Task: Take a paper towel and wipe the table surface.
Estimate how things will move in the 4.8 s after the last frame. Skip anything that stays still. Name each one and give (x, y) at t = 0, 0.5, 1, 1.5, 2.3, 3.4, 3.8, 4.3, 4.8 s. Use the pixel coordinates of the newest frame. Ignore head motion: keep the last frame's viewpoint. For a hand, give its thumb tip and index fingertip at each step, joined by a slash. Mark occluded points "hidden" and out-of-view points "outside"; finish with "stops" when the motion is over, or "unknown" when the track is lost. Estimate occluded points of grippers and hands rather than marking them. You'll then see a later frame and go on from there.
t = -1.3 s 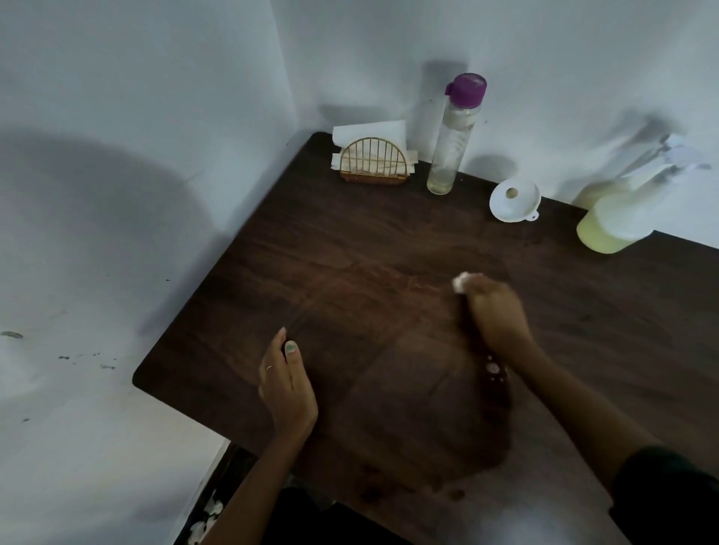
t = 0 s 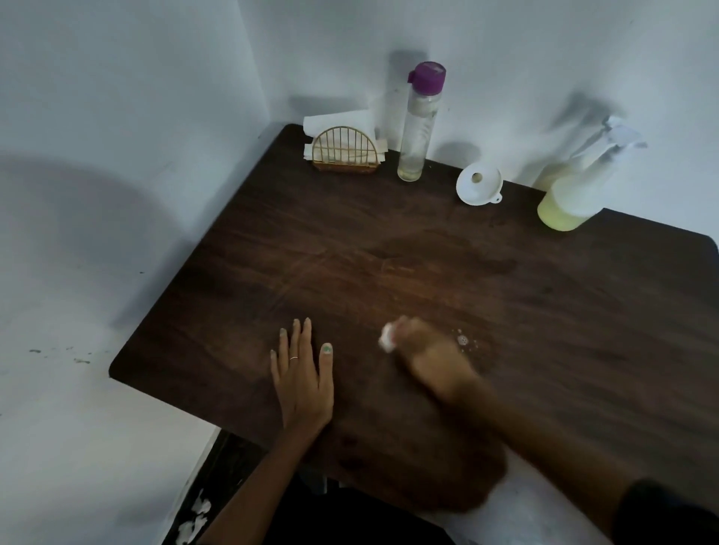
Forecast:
crumpled white paper towel: (389, 336) (362, 381) (525, 287) (447, 327) (542, 316) (394, 471) (569, 353) (387, 262) (441, 323)
left hand: (323, 346)/(304, 320) (332, 346)/(309, 320) (335, 346)/(312, 321) (339, 348)/(313, 322) (341, 350)/(315, 324) (342, 351)/(315, 325) (342, 351)/(314, 324) (321, 350)/(281, 316) (316, 349)/(285, 313)
right hand: (397, 342)/(387, 332) (371, 407)/(363, 391) (528, 288)/(523, 293) (451, 343)/(446, 320) (532, 379)/(508, 390) (411, 493)/(398, 472) (558, 374)/(575, 356) (347, 300)/(385, 262) (434, 368)/(440, 320)

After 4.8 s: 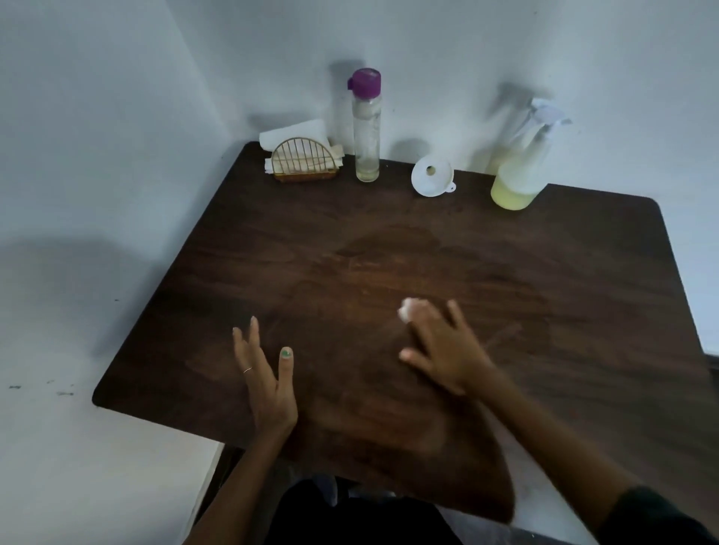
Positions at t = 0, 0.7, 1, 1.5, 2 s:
crumpled white paper towel: (407, 309) (358, 400) (335, 462) (360, 436) (509, 385)
left hand: (285, 347)/(255, 318) (296, 353)/(287, 329) (308, 380)/(304, 360) (346, 409)/(357, 407) (500, 387)/(514, 385)
right hand: (403, 351)/(407, 307) (336, 450)/(359, 410) (335, 484)/(335, 463) (354, 434)/(358, 426) (515, 397)/(512, 381)

